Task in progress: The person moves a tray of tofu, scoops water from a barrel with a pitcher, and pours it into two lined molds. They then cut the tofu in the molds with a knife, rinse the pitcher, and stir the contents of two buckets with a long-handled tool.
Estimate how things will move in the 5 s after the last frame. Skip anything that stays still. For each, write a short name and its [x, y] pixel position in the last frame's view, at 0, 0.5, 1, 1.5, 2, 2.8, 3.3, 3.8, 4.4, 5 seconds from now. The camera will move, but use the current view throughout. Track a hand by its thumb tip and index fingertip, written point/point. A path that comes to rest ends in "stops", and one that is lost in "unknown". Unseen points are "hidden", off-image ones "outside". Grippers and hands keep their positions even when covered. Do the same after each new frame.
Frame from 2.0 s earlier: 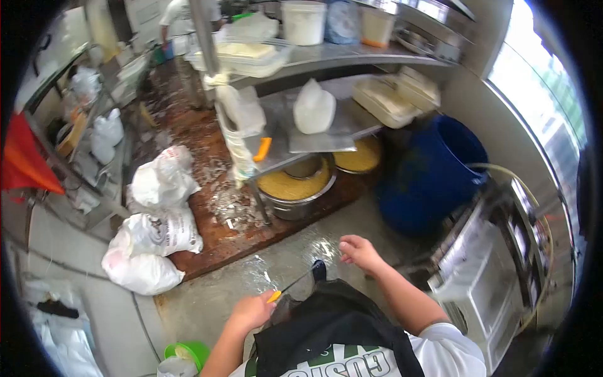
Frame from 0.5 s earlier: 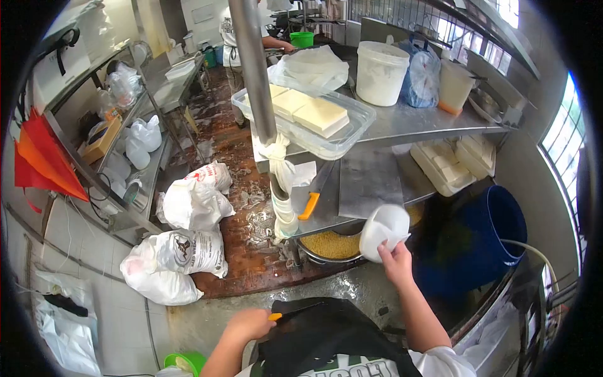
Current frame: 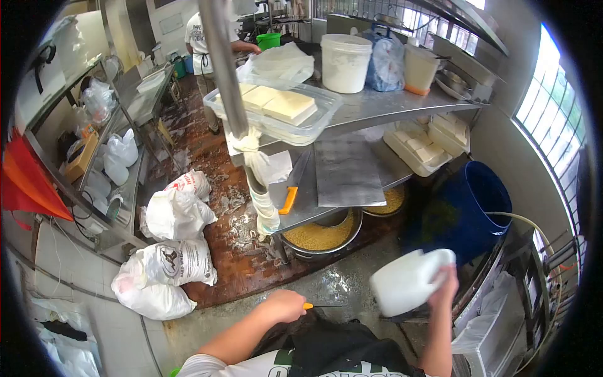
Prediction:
white plastic pitcher: [410, 282] [464, 285] [457, 232] [486, 185] [484, 189] [462, 234] [448, 245] [449, 237] [448, 211] [497, 185]
yellow-handled knife: [318, 305] [380, 297] [401, 263] [391, 218] [398, 207] [418, 212] [433, 200] [431, 198] [423, 198] [406, 204]
left hand: [304, 312]/[297, 308] [370, 304]/[359, 300] [399, 268]/[387, 265] [379, 217]/[374, 215] [399, 211]/[391, 210] [423, 213]/[413, 216] [439, 202]/[430, 203] [438, 202]/[430, 200] [428, 199]/[419, 200] [405, 208]/[396, 209]
right hand: [450, 262]/[443, 266] [492, 274]/[487, 278] [461, 249]/[458, 247] [500, 201]/[499, 200] [486, 191]/[489, 191] [460, 233]/[458, 235] [448, 247]/[446, 249] [445, 235]/[445, 235] [446, 211]/[448, 214] [513, 181]/[509, 186]

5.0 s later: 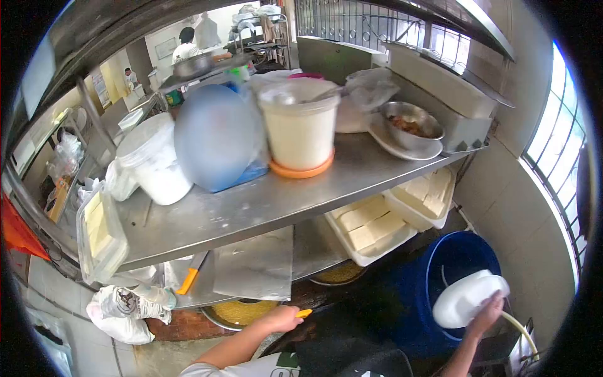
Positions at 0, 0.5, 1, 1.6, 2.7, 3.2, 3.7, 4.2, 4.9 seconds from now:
white plastic pitcher: [466, 299] outside outside hidden hidden outside outside outside outside
yellow-handled knife: [308, 312] [311, 334] outside outside outside outside outside [168, 358] [150, 347]
left hand: [301, 319]/[293, 315] [296, 338]/[293, 331] outside/[285, 372] outside outside outside outside [158, 357]/[159, 351] [140, 342]/[143, 338]
right hand: [498, 290]/[490, 295] outside outside unknown

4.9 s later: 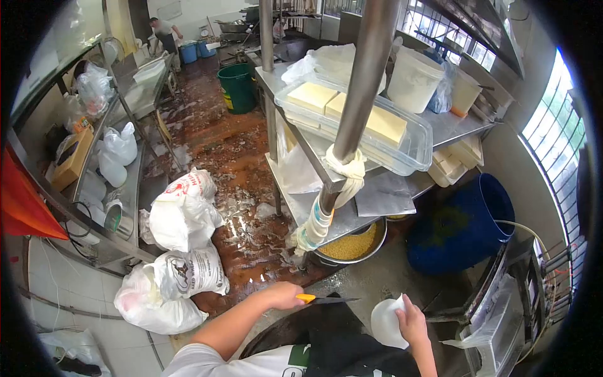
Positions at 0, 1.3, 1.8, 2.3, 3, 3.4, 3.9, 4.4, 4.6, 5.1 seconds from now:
white plastic pitcher: [390, 322] [385, 283] [382, 292] [382, 287] [386, 265] [372, 210] [353, 199] stops
yellow-handled knife: [322, 300] [206, 206] [269, 298] [270, 292] [263, 284] [270, 298] [251, 284] [251, 275] [285, 299] [346, 304]
left hand: [303, 303]/[300, 297] [200, 222]/[191, 216] [265, 305]/[255, 302] [267, 300]/[258, 298] [251, 293]/[243, 292] [264, 307]/[253, 305] [247, 297]/[238, 295] [246, 286]/[237, 285] [281, 305]/[273, 302] [329, 312]/[322, 303]
right hand: [399, 309]/[407, 293] [405, 267]/[409, 263] [395, 284]/[402, 282] [397, 286]/[404, 286] [403, 268]/[408, 265] [390, 207]/[396, 205] [361, 218]/[367, 212] [365, 296]/[364, 295] [370, 305]/[371, 304] [369, 359]/[375, 357]

